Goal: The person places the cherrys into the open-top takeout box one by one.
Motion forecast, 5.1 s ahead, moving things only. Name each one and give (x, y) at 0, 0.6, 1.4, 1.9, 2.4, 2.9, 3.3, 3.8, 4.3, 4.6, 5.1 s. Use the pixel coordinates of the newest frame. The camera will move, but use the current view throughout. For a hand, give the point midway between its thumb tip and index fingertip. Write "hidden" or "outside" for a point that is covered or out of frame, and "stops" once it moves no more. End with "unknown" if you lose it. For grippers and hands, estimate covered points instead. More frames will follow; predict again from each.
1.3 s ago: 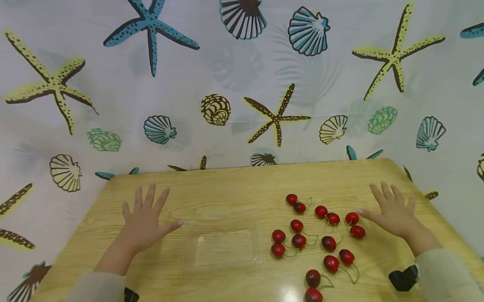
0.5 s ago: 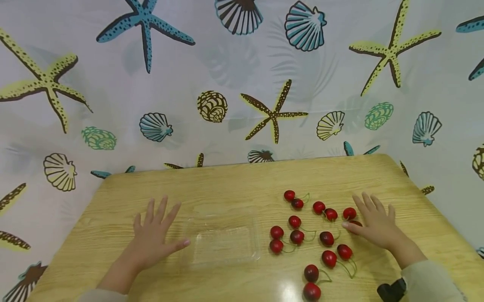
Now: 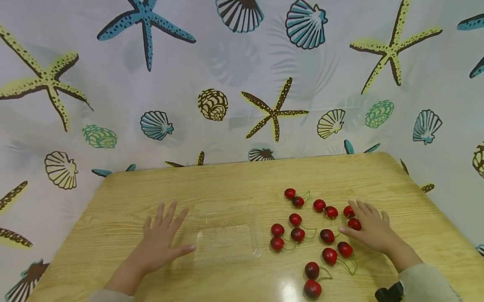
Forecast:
pair of red cherries: (352, 218) (352, 218) (352, 218) (352, 218) (352, 215) (353, 216) (354, 215) (356, 215) (356, 214) (349, 213) (338, 210)
right hand: (321, 207) (320, 210) (320, 210) (320, 210) (324, 213) (327, 205) (332, 204) (336, 203) (337, 199) (332, 197) (324, 196)

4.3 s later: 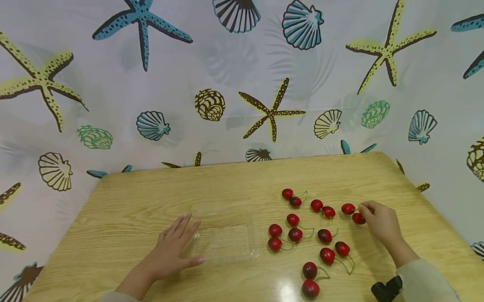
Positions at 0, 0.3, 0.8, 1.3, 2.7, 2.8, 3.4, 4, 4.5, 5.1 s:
pair of red cherries: (353, 214) (346, 213) (335, 210) (329, 208) (286, 215) (283, 215) (268, 217) (253, 224) (245, 230) (237, 235)
right hand: (335, 199) (329, 197) (321, 196) (318, 194) (278, 198) (275, 198) (262, 200) (248, 205) (240, 210) (232, 214)

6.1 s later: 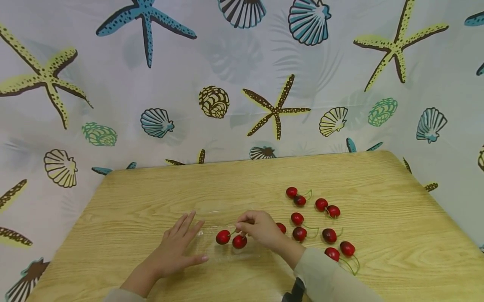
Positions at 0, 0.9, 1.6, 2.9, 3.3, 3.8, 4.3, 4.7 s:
pair of red cherries: (231, 239) (223, 245) (217, 249) (210, 251) (209, 251) (210, 249) (211, 245) (211, 245)
right hand: (224, 218) (214, 223) (210, 227) (208, 227) (209, 225) (213, 222) (220, 220) (230, 216)

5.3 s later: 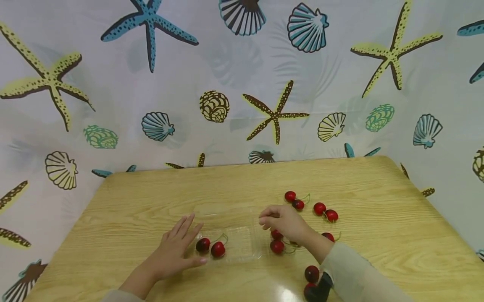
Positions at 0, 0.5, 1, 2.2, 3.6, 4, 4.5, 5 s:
right hand: (245, 212) (257, 206) (267, 200) (286, 186) (290, 188) (288, 189) stops

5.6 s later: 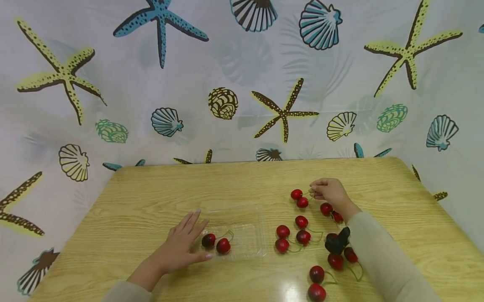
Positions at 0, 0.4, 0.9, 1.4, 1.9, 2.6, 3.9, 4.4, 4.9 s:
pair of red cherries: (299, 199) (296, 197) (288, 198) (276, 202) (263, 208) (250, 216) (231, 225) (228, 227) (226, 229)
right hand: (293, 183) (290, 180) (283, 180) (272, 182) (260, 187) (248, 193) (227, 201) (224, 203) (222, 206)

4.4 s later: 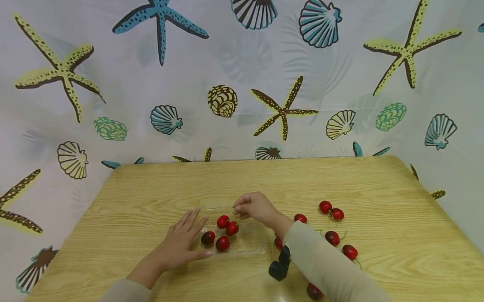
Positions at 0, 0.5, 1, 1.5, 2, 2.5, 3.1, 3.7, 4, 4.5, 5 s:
pair of red cherries: (228, 225) (226, 227) (221, 230) stops
right hand: (223, 201) (221, 204) (217, 207) (216, 210) (217, 208) (220, 204) (228, 201) (245, 196) (252, 196) (262, 196) (270, 197)

